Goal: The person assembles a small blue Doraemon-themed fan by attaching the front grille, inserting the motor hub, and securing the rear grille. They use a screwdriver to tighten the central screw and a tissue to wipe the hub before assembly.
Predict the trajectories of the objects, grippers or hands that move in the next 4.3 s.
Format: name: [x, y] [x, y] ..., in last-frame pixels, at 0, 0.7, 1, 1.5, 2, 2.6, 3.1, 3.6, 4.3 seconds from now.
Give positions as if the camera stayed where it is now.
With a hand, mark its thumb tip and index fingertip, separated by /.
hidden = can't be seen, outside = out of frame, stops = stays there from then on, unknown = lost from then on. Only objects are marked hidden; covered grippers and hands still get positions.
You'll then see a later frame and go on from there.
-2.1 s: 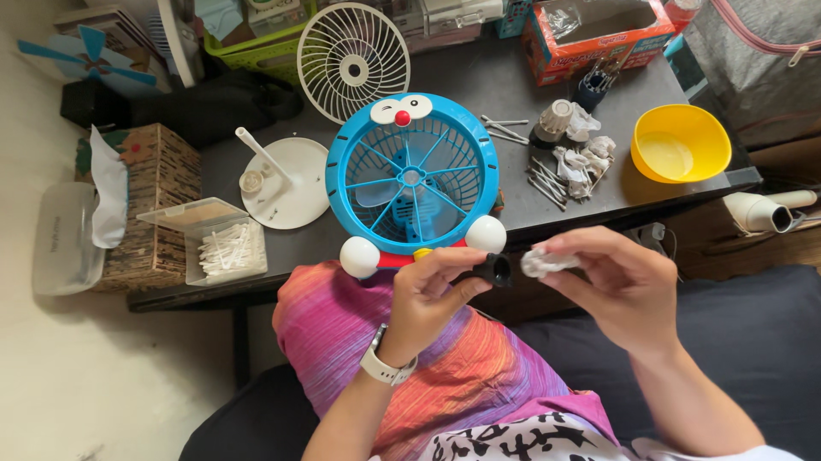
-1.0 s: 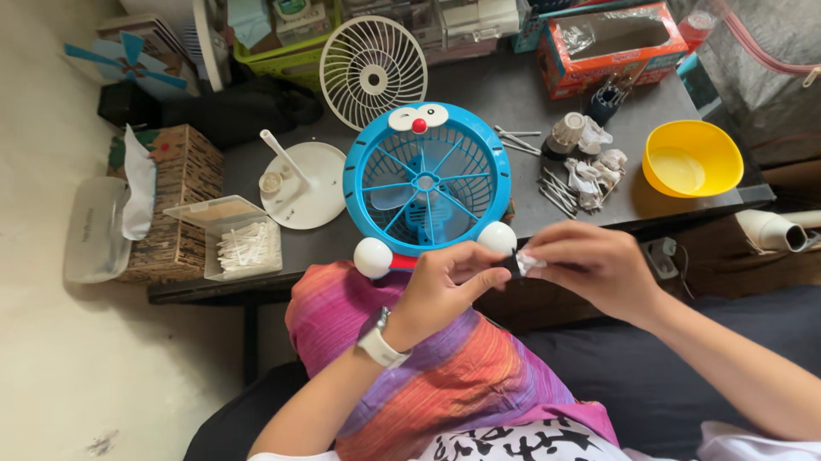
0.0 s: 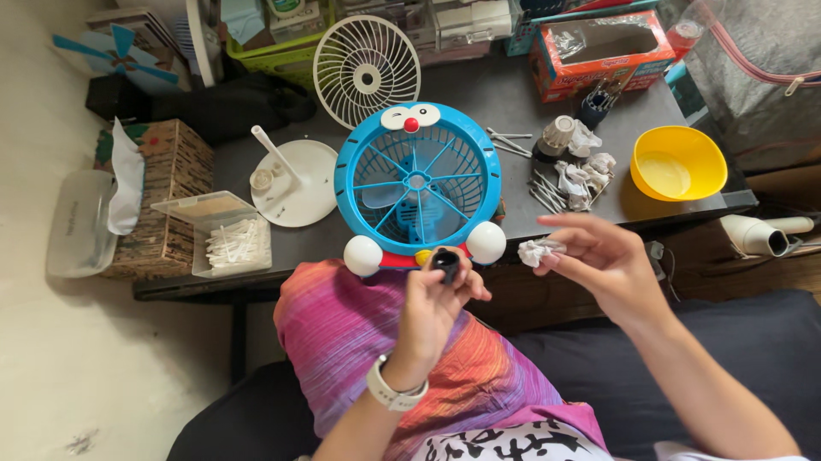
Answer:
small black plastic hub: [444, 265] [467, 261] [468, 273] [455, 259] [472, 264] [505, 249] [510, 252] [523, 264] [528, 243]
crumpled white tissue: [536, 252] [528, 258] [520, 255] [536, 253] [529, 251] [526, 250] [523, 249] hidden hidden
left hand: [444, 266]/[462, 256] [504, 255]/[489, 255] [511, 261]/[482, 266] [500, 246]/[473, 263] [493, 273]/[490, 250] [495, 251]/[510, 252] [498, 236]/[512, 259] [510, 247]/[518, 269] [521, 263]/[518, 238]
right hand: [553, 263]/[543, 227] [523, 273]/[519, 251] [529, 260]/[522, 248] [520, 262]/[520, 236] [545, 248]/[543, 234] [545, 265]/[526, 247] [562, 259]/[529, 253] [574, 282]/[547, 265] [536, 244]/[521, 246]

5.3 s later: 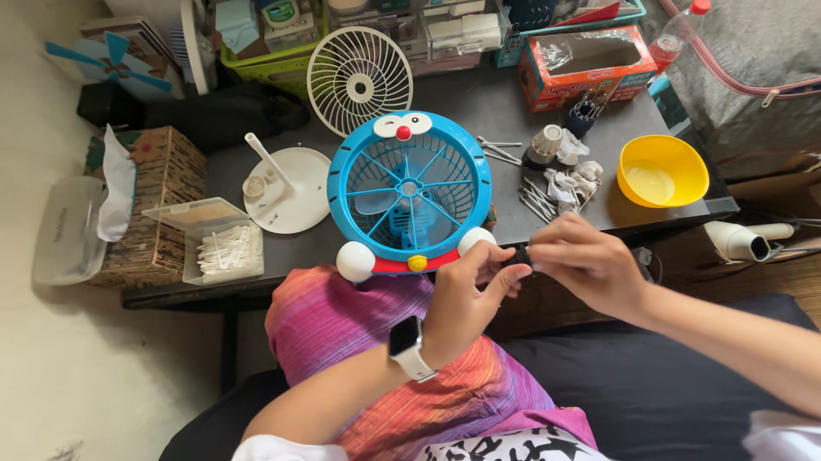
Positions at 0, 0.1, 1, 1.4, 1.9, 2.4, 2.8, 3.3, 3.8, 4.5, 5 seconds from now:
small black plastic hub: [520, 255] [518, 253] [486, 227] [497, 230] [464, 208] [469, 235] [462, 236] [483, 254] [493, 238] [416, 181] [410, 184]
crumpled white tissue: hidden hidden [547, 222] [509, 228] [552, 233] [570, 204] [569, 200] stops
left hand: [525, 273]/[515, 261] [522, 270]/[508, 248] [494, 245]/[489, 211] [494, 249]/[495, 219] [470, 231]/[463, 197] [468, 251]/[469, 213] [465, 253]/[461, 218] [477, 273]/[473, 229] [347, 255]/[339, 258] [391, 179]/[390, 182] [397, 185]/[394, 189]
right hand: [540, 269]/[534, 256] [535, 263]/[530, 254] [561, 218]/[564, 213] [514, 242]/[511, 223] [560, 240]/[559, 229] [585, 210]/[584, 197] [541, 183]/[536, 169] [489, 269]/[487, 237] [509, 242]/[509, 219] [421, 195]/[423, 181] [412, 204]/[412, 190]

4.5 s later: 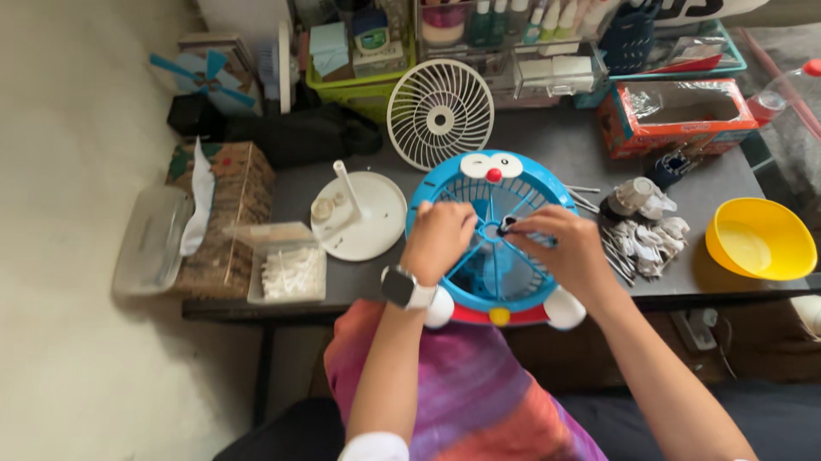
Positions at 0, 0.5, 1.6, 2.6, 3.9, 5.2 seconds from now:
small black plastic hub: [508, 225] [496, 226] [494, 228] [496, 237] [518, 265] [521, 263]
blue Doraemon fan: [493, 233] [493, 226] [491, 226] [491, 226] [510, 235] [513, 234]
left hand: [475, 217]/[472, 220] [483, 226]/[476, 228] [487, 227]/[479, 228] [485, 224]/[480, 228] [504, 261]/[498, 249] [509, 266]/[500, 246]
right hand: [511, 240]/[516, 226] [496, 247]/[498, 232] [504, 231]/[508, 223] [503, 236]/[512, 237] [532, 276]/[535, 262] [530, 269]/[533, 260]

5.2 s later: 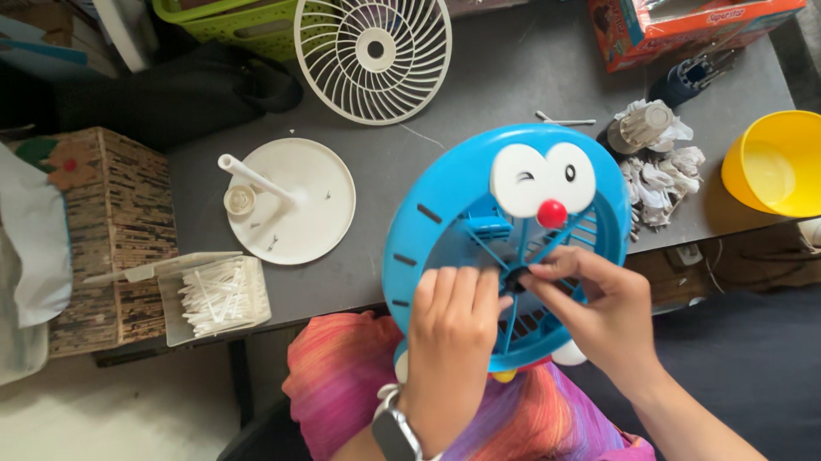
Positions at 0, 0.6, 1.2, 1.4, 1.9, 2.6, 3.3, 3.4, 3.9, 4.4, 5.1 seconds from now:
small black plastic hub: [518, 278] [557, 259] [489, 250] [489, 251] [480, 247] [471, 250] hidden hidden hidden [476, 247] [469, 250]
blue Doraemon fan: [508, 254] [476, 238] [476, 239] [476, 240] [472, 244] [465, 248] [458, 254] [454, 256] [463, 252] [467, 247] [459, 248]
tiny metal screw: [273, 242] [273, 242] [273, 242] [273, 242] [273, 242] [273, 242] [270, 245] [270, 245] [268, 247] [279, 261] [486, 236]
left hand: [506, 302]/[492, 276] [485, 278]/[468, 251] [481, 274]/[466, 247] [482, 275]/[467, 248] [486, 270]/[463, 248] [471, 267]/[469, 239] [468, 271]/[458, 240] [465, 269]/[461, 243] [475, 258]/[472, 236] [476, 265]/[475, 235] [468, 266]/[465, 238]
right hand: [531, 287]/[535, 274] [572, 276]/[578, 258] [501, 268]/[511, 244] [503, 269]/[499, 234] [499, 265]/[486, 231] [498, 264]/[491, 236] [281, 284]/[274, 278] [270, 264]/[269, 264] [278, 253]/[275, 249] [291, 262]/[286, 251] [495, 242]/[492, 234]

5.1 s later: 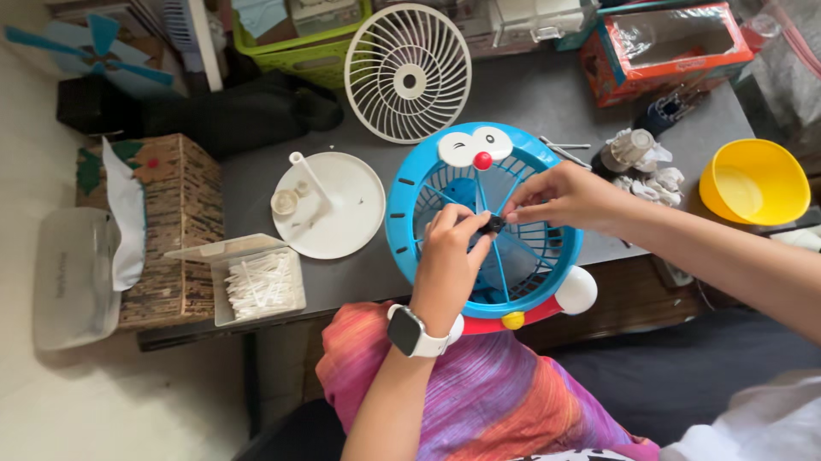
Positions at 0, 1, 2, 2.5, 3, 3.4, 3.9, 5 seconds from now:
small black plastic hub: [493, 224] [494, 226] [496, 219] [494, 218] [485, 219] [471, 218] hidden hidden
tiny metal screw: [361, 201] [361, 201] [369, 190] [371, 181] [489, 220] [479, 221] hidden hidden
left hand: [492, 237]/[490, 215] [492, 239]/[490, 217] [497, 232]/[495, 214] [497, 227]/[492, 211] [493, 228]/[480, 205] [490, 233]/[460, 181] [490, 233]/[459, 175] [494, 230]/[463, 186]
right hand: [512, 222]/[509, 218] [509, 228]/[507, 219] [371, 191]/[369, 188] [374, 179]/[372, 183] [503, 230]/[492, 221] [491, 228]/[478, 219] [494, 226]/[484, 216] [493, 222]/[486, 218]

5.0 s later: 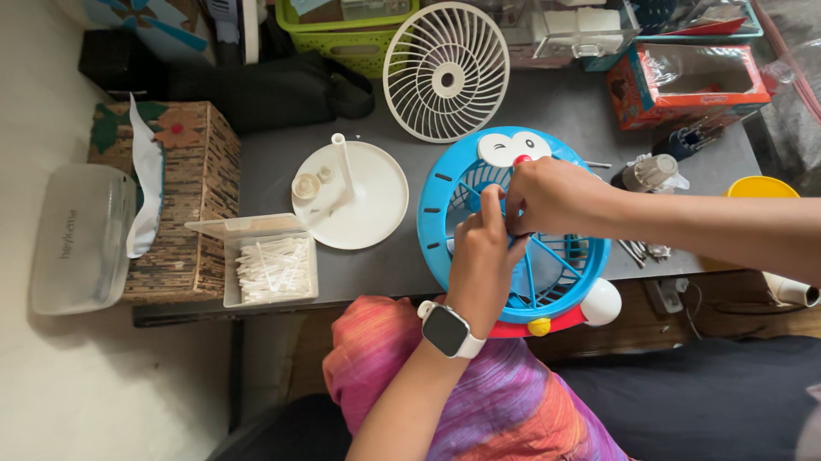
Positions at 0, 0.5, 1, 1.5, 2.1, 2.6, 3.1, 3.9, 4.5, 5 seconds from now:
orange and black screwdriver: hidden hidden hidden hidden [766, 174] [603, 202] [599, 200] [592, 214] [599, 222] [598, 217]
left hand: [526, 238]/[502, 189] [529, 239]/[510, 210] [523, 244]/[531, 210] [526, 243]/[530, 218] [527, 241]/[527, 220] stops
right hand: [523, 230]/[514, 225] [512, 223]/[512, 212] [649, 164]/[648, 158] [610, 203]/[604, 198] [767, 178]/[772, 165] [611, 216]/[602, 181] [609, 214]/[597, 177] [573, 236]/[568, 211] [599, 227]/[610, 208] [631, 205]/[592, 206]

